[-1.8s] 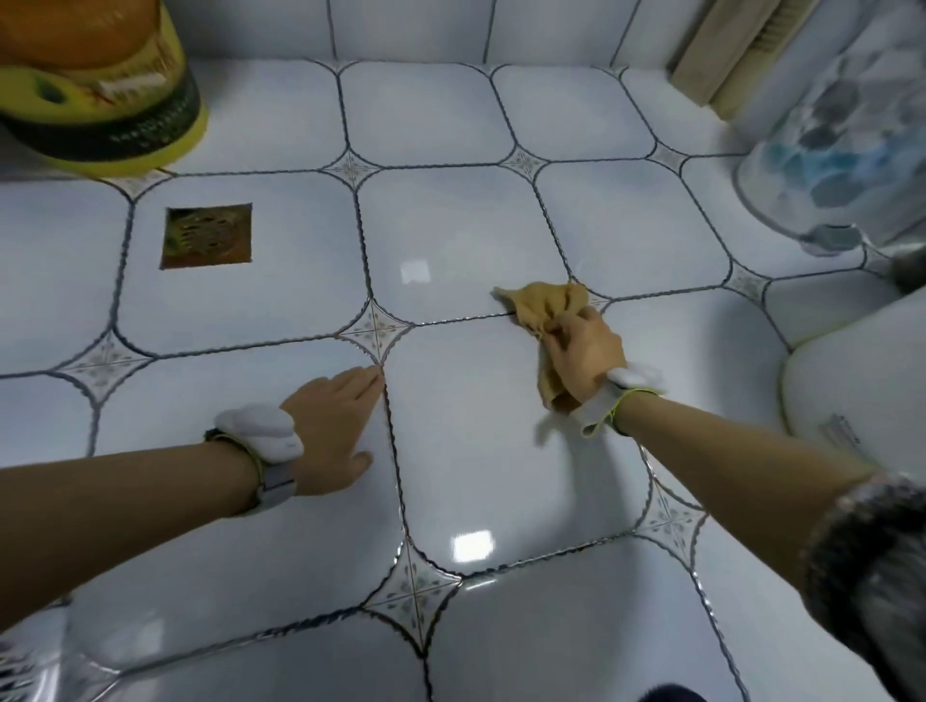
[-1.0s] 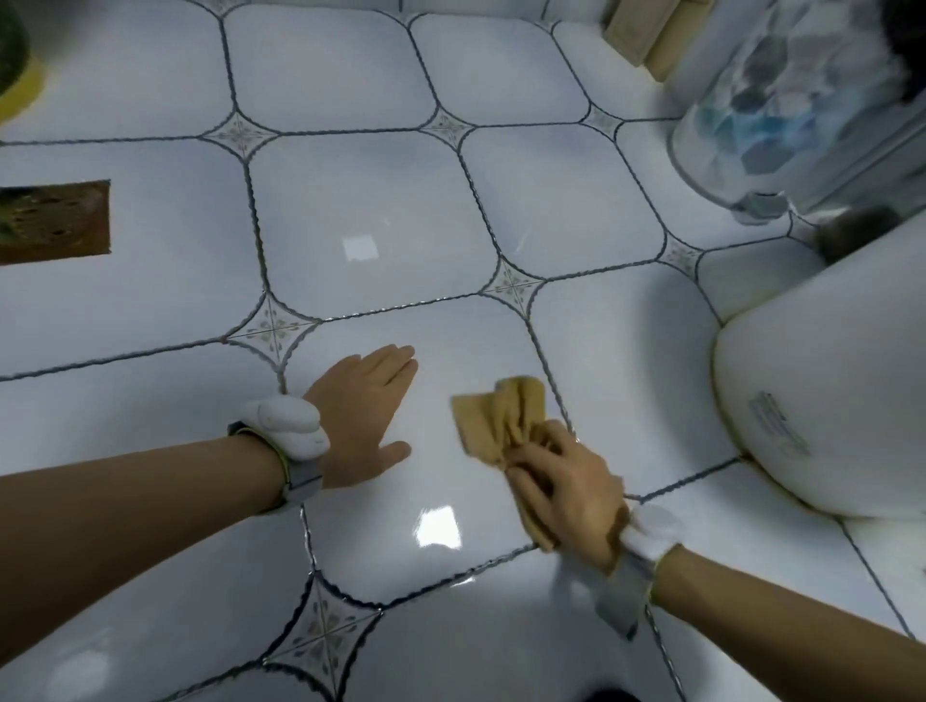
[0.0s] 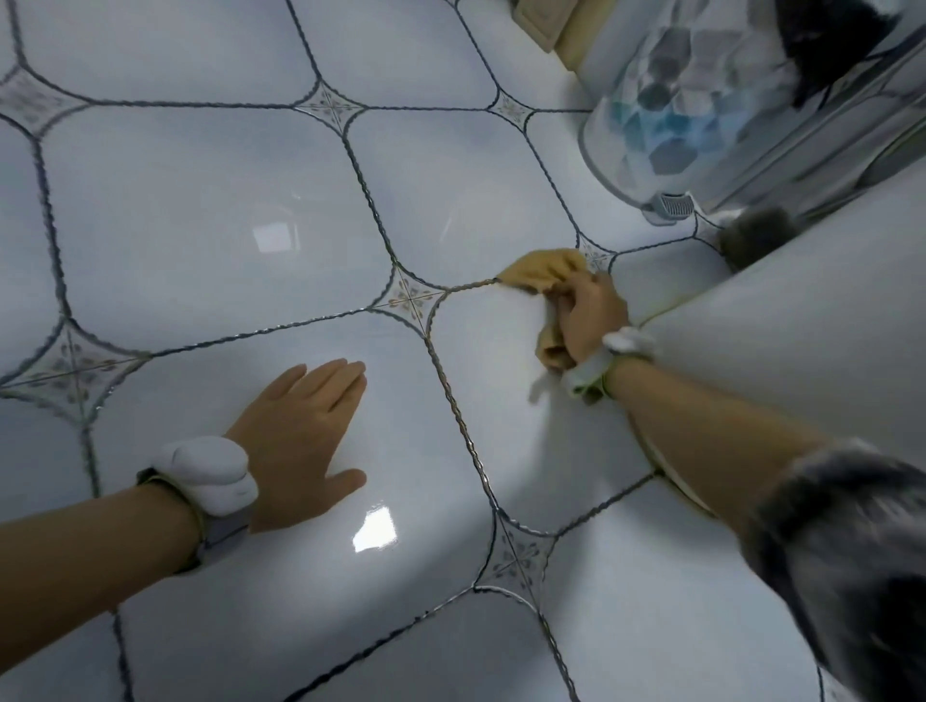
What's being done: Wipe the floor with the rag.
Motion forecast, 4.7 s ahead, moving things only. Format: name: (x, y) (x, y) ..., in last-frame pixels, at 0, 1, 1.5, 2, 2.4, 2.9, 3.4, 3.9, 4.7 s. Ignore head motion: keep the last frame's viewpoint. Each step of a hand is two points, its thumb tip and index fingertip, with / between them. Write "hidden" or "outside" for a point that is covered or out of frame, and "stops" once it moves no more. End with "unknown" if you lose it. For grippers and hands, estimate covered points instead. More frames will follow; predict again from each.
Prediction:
yellow-brown rag: (553, 284) (364, 479) (212, 403) (29, 345) outside outside outside outside outside
left hand: (375, 465)/(369, 367) (205, 512)/(199, 381) outside outside outside outside outside outside unknown
right hand: (566, 288)/(561, 285) (381, 531)/(386, 531) (223, 440)/(225, 437) (43, 363)/(52, 355) outside outside outside (11, 385)/(26, 374) outside

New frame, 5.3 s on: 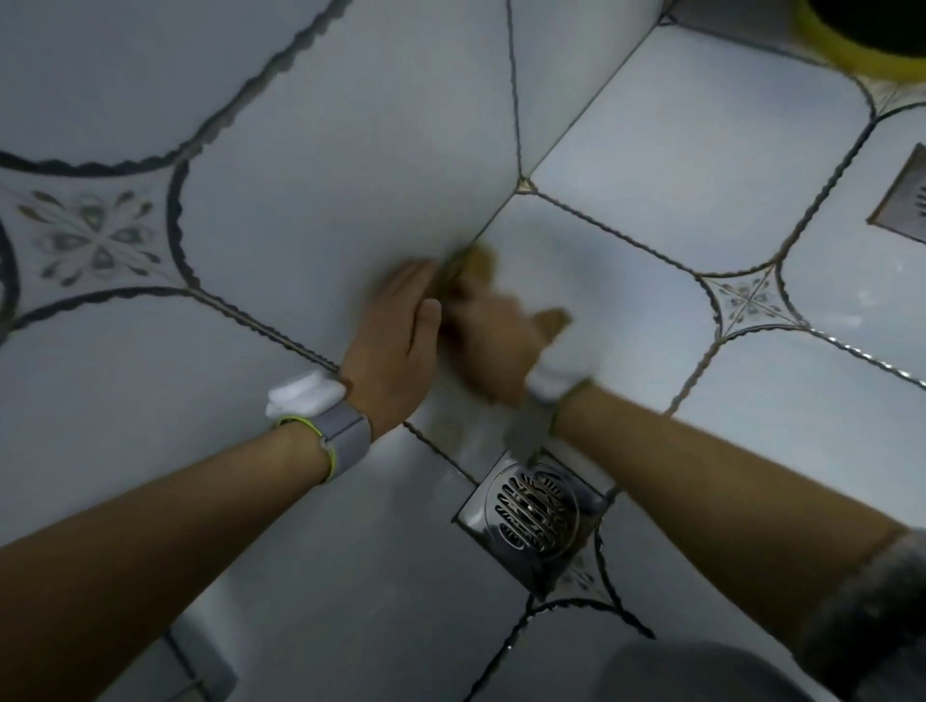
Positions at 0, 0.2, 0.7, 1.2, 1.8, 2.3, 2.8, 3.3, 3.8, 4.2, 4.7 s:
yellow-brown rag: (466, 278) (482, 401) (659, 572) outside outside outside outside outside outside hidden hidden
left hand: (432, 299)/(430, 263) (486, 318)/(488, 277) (753, 358)/(758, 311) outside outside outside outside outside outside outside outside
right hand: (404, 367)/(410, 380) (499, 405)/(491, 395) (716, 647)/(698, 622) outside outside outside outside outside outside unknown

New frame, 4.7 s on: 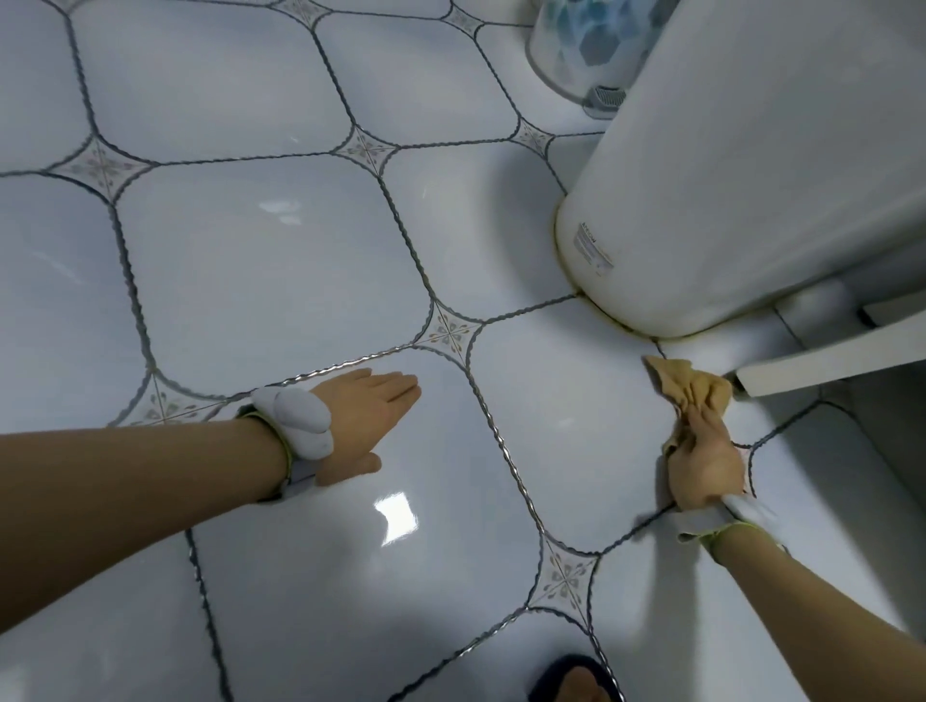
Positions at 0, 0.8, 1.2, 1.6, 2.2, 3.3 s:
yellow-brown rag: (690, 391) (278, 501) (281, 342) (301, 700) (203, 610) outside
left hand: (388, 453)/(423, 377) (134, 537)/(158, 426) (122, 570)/(120, 462) (139, 564)/(153, 458) (97, 552)/(74, 448) outside
right hand: (689, 437)/(686, 411) (360, 533)/(312, 508) (330, 377)/(305, 358) (385, 647)/(326, 634) (291, 572)/(232, 570) outside

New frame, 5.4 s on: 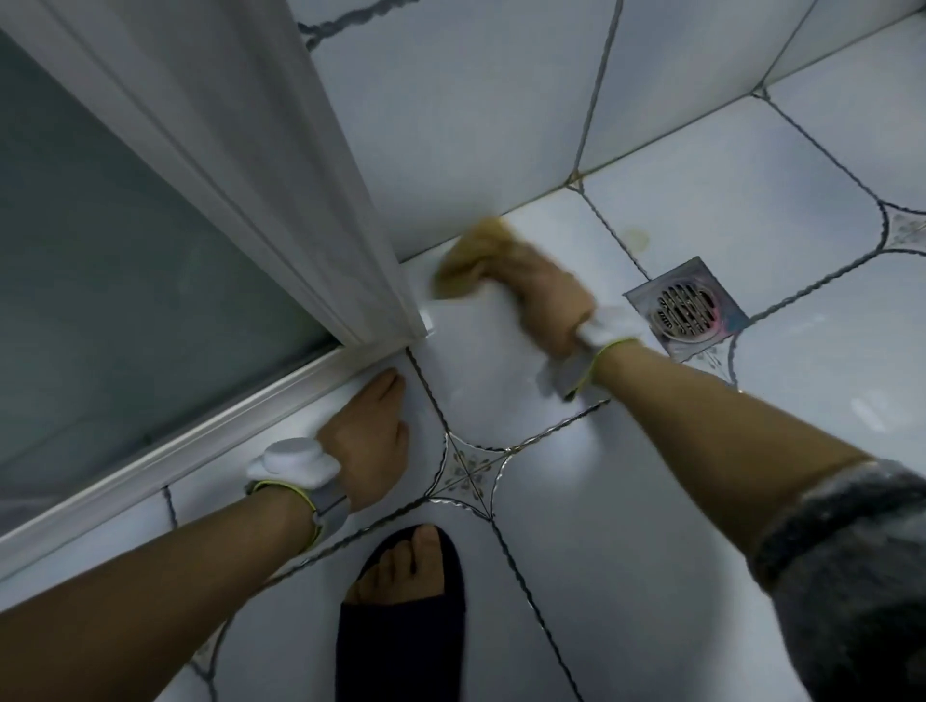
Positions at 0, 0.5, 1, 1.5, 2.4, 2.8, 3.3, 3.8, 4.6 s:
yellow-brown rag: (475, 258) (478, 398) (515, 499) (680, 605) outside outside outside outside outside
left hand: (402, 406)/(390, 352) (399, 417)/(400, 407) (487, 413)/(489, 366) (565, 474)/(592, 421) (772, 665)/(841, 600) outside outside outside outside
right hand: (521, 285)/(497, 248) (555, 445)/(511, 408) (607, 535)/(556, 501) (817, 652)/(727, 605) outside outside outside outside outside

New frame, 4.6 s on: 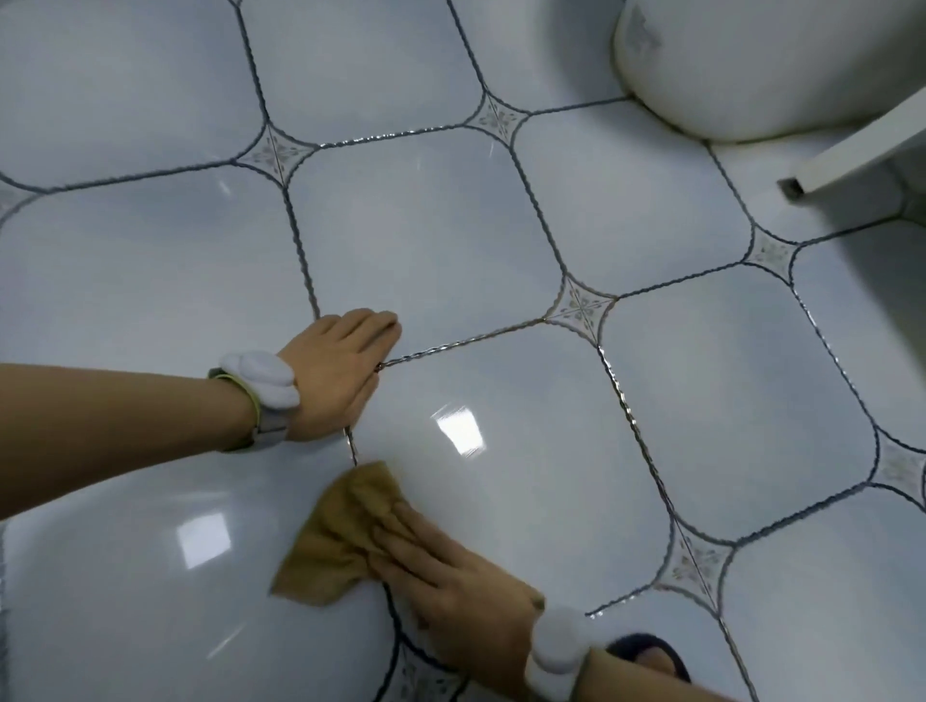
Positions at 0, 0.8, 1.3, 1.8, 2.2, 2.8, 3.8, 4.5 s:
yellow-brown rag: (347, 533) (577, 361) (572, 368) (630, 341) (826, 327) (831, 336) (592, 318) (545, 296)
left hand: (376, 376)/(395, 326) (503, 366)/(521, 315) (534, 346)/(552, 296) (583, 333)/(600, 291) (591, 356)/(612, 311) (541, 359)/(563, 313) (467, 364)/(482, 317) (524, 291)/(526, 286)
right hand: (414, 571)/(376, 541) (621, 424)/(590, 375) (623, 421)/(599, 382) (655, 399)/(639, 364) (824, 387)/(816, 352) (831, 390)/(821, 362) (618, 396)/(590, 325) (597, 302)/(566, 233)

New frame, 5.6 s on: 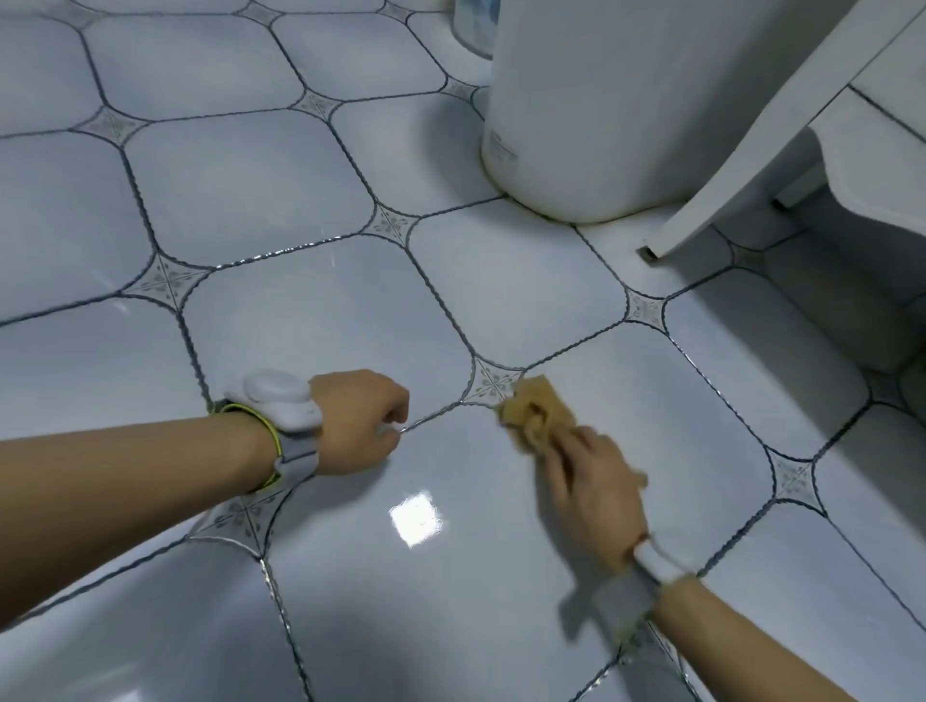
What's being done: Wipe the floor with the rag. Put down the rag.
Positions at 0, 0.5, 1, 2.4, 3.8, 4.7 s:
yellow-brown rag: (538, 420) (328, 533) (102, 472) outside outside hidden
left hand: (402, 423)/(407, 416) (236, 491)/(253, 471) outside outside outside unknown
right hand: (550, 453)/(548, 444) (344, 538)/(340, 514) (119, 467)/(127, 460) outside outside unknown

